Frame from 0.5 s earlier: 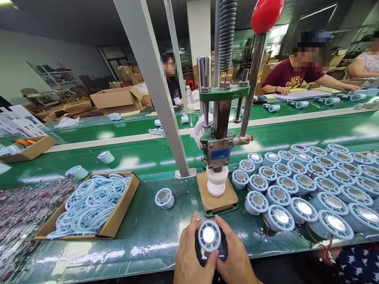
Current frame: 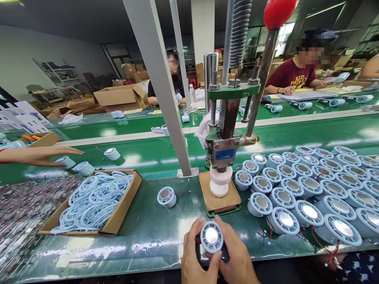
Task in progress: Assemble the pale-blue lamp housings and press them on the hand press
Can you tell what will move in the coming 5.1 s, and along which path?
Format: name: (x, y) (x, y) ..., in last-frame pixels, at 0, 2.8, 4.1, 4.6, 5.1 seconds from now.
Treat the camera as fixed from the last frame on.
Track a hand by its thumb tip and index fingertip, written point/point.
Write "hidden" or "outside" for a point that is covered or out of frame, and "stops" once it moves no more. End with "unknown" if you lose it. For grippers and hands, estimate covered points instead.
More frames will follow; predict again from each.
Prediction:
pale-blue lamp housing: (211, 239) (230, 214) (188, 197) stops
pale-blue slotted ring cover: (211, 236) (230, 213) (188, 195) stops
left hand: (210, 249)/(199, 220) (171, 197)/(166, 185) (148, 220)/(145, 200) (109, 190)/(112, 191) (166, 238)/(177, 241)
right hand: (216, 246)/(217, 218) (233, 223)/(232, 208) unknown

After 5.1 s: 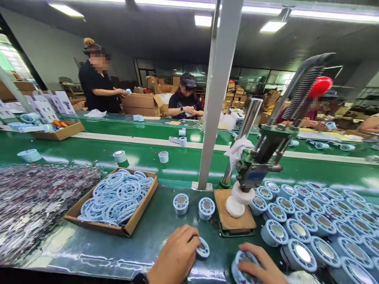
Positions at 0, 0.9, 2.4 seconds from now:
pale-blue lamp housing: (244, 267) (242, 253) (249, 246)
pale-blue slotted ring cover: (201, 247) (211, 244) (222, 237)
left hand: (187, 244)/(198, 249) (204, 256)/(211, 230) (219, 229)/(213, 216)
right hand: (252, 267)/(242, 263) (242, 265)/(243, 241) (254, 271)/(259, 242)

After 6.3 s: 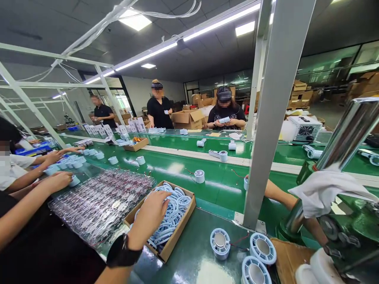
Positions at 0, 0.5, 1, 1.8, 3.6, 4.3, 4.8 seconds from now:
left hand: (167, 200)/(172, 197) (166, 199)/(172, 196) outside/(246, 283) outside outside/(236, 265) outside outside

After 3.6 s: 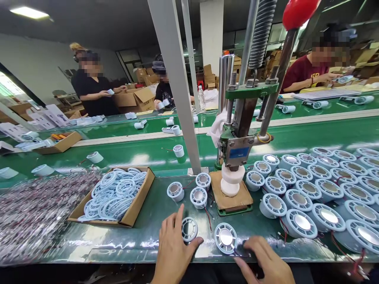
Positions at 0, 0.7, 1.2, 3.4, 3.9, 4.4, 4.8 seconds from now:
pale-blue lamp housing: (226, 238) (234, 236) (232, 234) hidden (183, 196) stops
pale-blue slotted ring cover: (188, 230) (235, 233) (234, 230) hidden (183, 194) stops
left hand: (192, 234)/(184, 206) (231, 250)/(227, 211) (231, 242)/(225, 215) unknown
right hand: (238, 255)/(240, 241) (236, 239)/(239, 219) (231, 238)/(232, 219) (249, 77)/(240, 87) unknown

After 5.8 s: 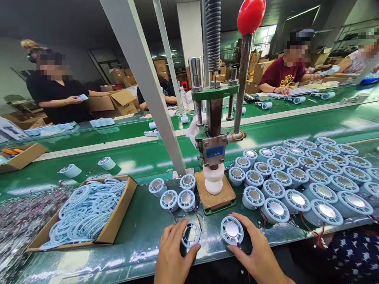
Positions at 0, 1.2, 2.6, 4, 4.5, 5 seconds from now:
pale-blue lamp housing: (169, 200) (169, 200) (169, 200) (169, 200) (169, 200) (155, 218)
pale-blue lamp housing: (232, 231) (213, 242) (208, 235) (219, 180) (226, 214) (190, 206)
pale-blue slotted ring cover: (169, 199) (169, 199) (169, 199) (169, 199) (169, 199) (154, 214)
pale-blue slotted ring cover: (190, 234) (213, 239) (209, 234) hidden (226, 211) (208, 207)
press lever with red knob: (243, 69) (243, 69) (243, 69) hidden (231, 80) (229, 80)
left hand: (191, 245)/(188, 220) (213, 253)/(205, 221) (211, 243)/(205, 220) (224, 192)/(204, 170) (225, 232)/(213, 206) (154, 228)/(144, 211)
right hand: (233, 241)/(231, 217) (218, 245)/(221, 215) (225, 242)/(232, 256) unknown

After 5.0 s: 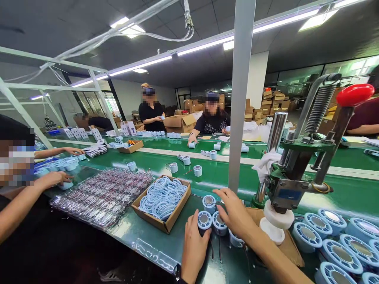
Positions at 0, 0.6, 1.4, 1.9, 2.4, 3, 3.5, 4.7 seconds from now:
pale-blue lamp housing: (204, 222) (207, 213) stops
pale-blue lamp housing: (209, 204) (207, 204) (244, 259) outside outside outside outside (269, 280)
pale-blue slotted ring cover: (204, 219) (207, 210) stops
pale-blue slotted ring cover: (260, 243) (238, 226) stops
pale-blue slotted ring cover: hidden hidden (196, 210) (252, 273) (237, 276) outside (273, 281) (271, 277)
left hand: (206, 230)/(200, 210) (176, 186)/(176, 184) (190, 205)/(194, 198) (247, 260)/(253, 259) (242, 281)/(237, 249) outside/(261, 253) outside/(267, 247) outside/(258, 249)
right hand: (221, 206)/(213, 193) (203, 203)/(203, 200) (240, 268)/(231, 253) outside/(288, 275) outside/(284, 278) outside/(282, 269) outside/(287, 265) outside

